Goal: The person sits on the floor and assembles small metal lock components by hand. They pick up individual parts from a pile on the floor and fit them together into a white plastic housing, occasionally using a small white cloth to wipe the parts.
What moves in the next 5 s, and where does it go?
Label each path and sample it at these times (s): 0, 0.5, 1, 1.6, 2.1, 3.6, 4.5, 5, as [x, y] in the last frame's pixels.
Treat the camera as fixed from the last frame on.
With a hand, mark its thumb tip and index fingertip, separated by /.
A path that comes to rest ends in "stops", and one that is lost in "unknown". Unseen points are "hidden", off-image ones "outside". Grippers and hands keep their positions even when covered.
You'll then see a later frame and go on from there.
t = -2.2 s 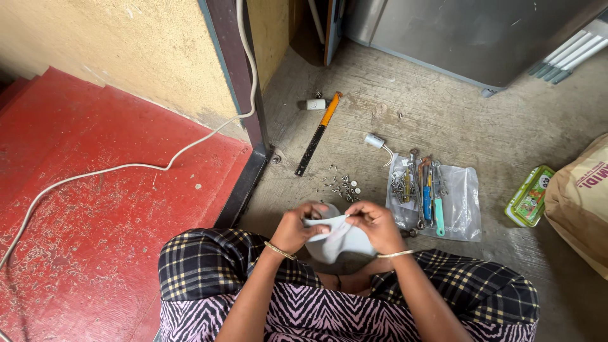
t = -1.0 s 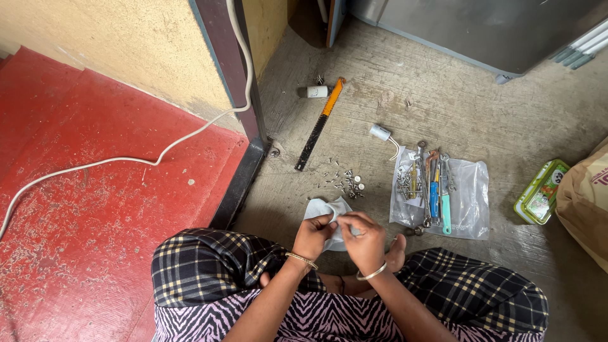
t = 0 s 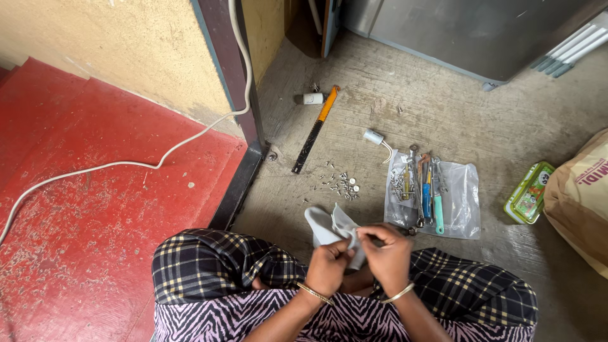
small white cloth: [333, 231] [340, 245] [341, 248] [344, 249] [340, 249] [339, 245] stops
left hand: [352, 253]/[355, 249] [335, 238]/[341, 228] [341, 237]/[341, 232] [344, 236]/[346, 235] [345, 239]/[346, 234] [336, 242]/[344, 231] [340, 239]/[339, 232] [340, 244]/[342, 231]
right hand: [360, 234]/[359, 229] [350, 230]/[350, 224] [346, 231]/[345, 223] [349, 237]/[346, 229] [350, 236]/[351, 230] [348, 238]/[350, 234] [350, 229]/[353, 224] [348, 229]/[352, 242]

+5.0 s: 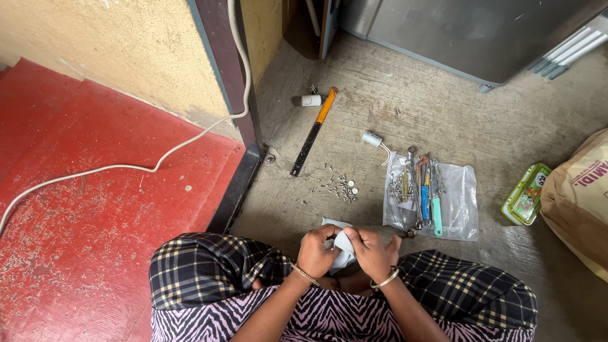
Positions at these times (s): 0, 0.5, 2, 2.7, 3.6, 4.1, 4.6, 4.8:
left hand: [339, 245]/[341, 232] [331, 237]/[336, 233] [337, 235]/[341, 224] [340, 235]/[341, 228] [333, 237]/[332, 226] [342, 236]/[345, 227] [334, 233]/[336, 229] [335, 228]/[329, 231]
right hand: [347, 230]/[351, 243] [346, 240]/[348, 229] [344, 233]/[347, 228] [349, 236]/[350, 229] [347, 232]/[350, 224] [349, 235]/[353, 225] [346, 236]/[341, 226] [342, 234]/[340, 223]

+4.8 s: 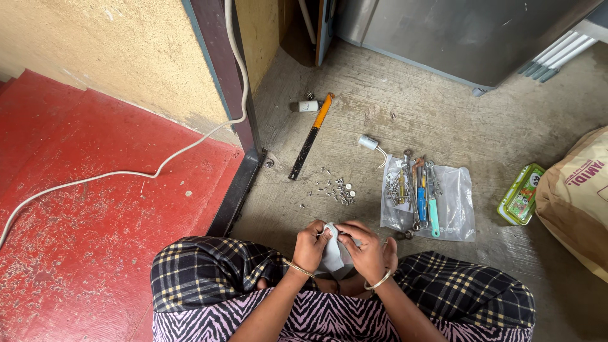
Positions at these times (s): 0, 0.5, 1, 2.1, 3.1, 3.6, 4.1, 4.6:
left hand: [332, 231]/[327, 234] [327, 231]/[324, 229] [321, 228]/[326, 221] [328, 237]/[322, 212] [329, 237]/[311, 204] [329, 230]/[312, 199] [334, 233]/[327, 208] [325, 226]/[321, 223]
right hand: [339, 237]/[338, 225] [373, 212]/[373, 206] [352, 180]/[351, 176] [336, 228]/[335, 224] [341, 223]/[339, 218] [346, 221]/[343, 214] [342, 229]/[338, 222] [330, 228]/[338, 224]

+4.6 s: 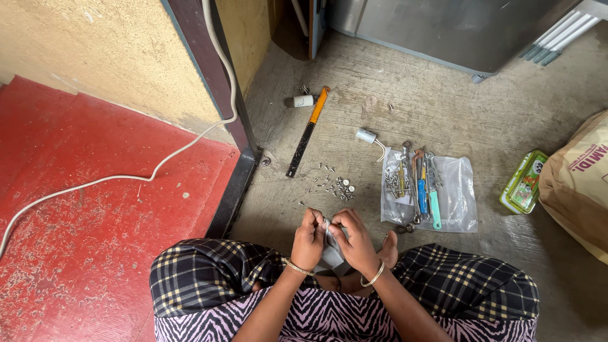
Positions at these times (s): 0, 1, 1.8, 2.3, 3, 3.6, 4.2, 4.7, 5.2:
small metal lock part: hidden hidden hidden hidden hidden hidden hidden [350, 187] [327, 222]
left hand: [322, 225]/[319, 222] [322, 226]/[316, 215] [325, 224]/[320, 211] [319, 221]/[310, 209] [328, 227]/[323, 209] [316, 222]/[315, 208] [323, 230]/[320, 212] [329, 228]/[314, 212] [322, 224]/[297, 205]
right hand: [328, 227]/[335, 223] [331, 228]/[331, 222] [329, 223]/[336, 232] [325, 229]/[328, 224] [332, 221]/[335, 228] [347, 211]/[347, 213] [346, 177]/[343, 176] [347, 194]/[348, 189] [330, 223]/[332, 218]

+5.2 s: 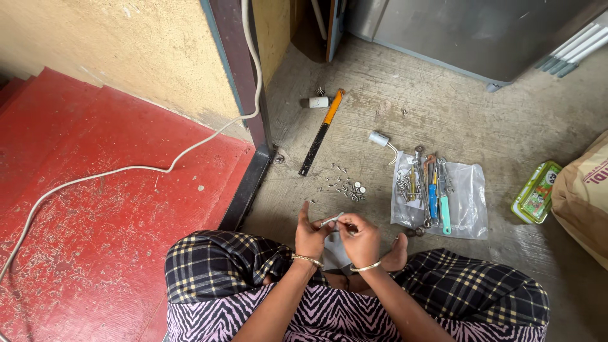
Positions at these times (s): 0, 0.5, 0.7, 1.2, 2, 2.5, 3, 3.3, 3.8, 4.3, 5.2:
small white cloth: [334, 247] [335, 247] [336, 246] [335, 247] [336, 247] [340, 249] [343, 251] [343, 253] [346, 252] [343, 248] [333, 248]
left hand: [331, 223]/[307, 203] [331, 224]/[305, 203] [331, 225]/[305, 202] [332, 225]/[308, 204] [334, 225]/[312, 200] [340, 231]/[325, 200] [339, 238]/[333, 202] [344, 247]/[335, 212] [343, 245]/[341, 225] [328, 252]/[320, 243] [332, 227]/[336, 224]
right hand: [340, 221]/[343, 217] [340, 223]/[344, 220] [341, 222]/[345, 221] [341, 223]/[345, 223] [340, 225]/[338, 218] [348, 229]/[335, 223] [349, 241]/[339, 232] [347, 244]/[342, 240] [349, 224]/[347, 223] [365, 174]/[364, 171] [340, 226]/[339, 223]

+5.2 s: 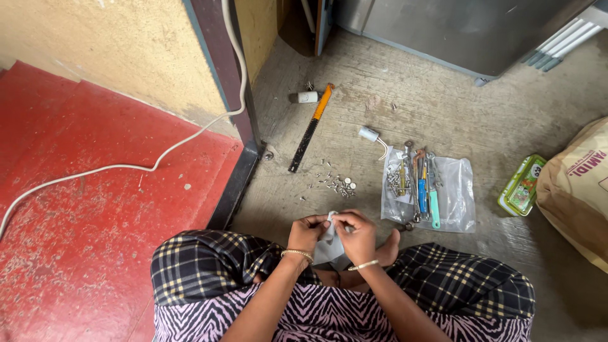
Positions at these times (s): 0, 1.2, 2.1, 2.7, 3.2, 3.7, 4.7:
left hand: [328, 222]/[331, 219] [330, 221]/[333, 213] [339, 237]/[335, 229] [336, 229]/[335, 226] [328, 227]/[323, 227] [325, 228]/[323, 229] [326, 227]/[331, 224]
right hand: [336, 221]/[335, 217] [336, 220]/[335, 214] [341, 233]/[338, 228] [338, 226]/[339, 223] [333, 222]/[334, 221] [331, 220]/[337, 223] [339, 224]/[336, 221]

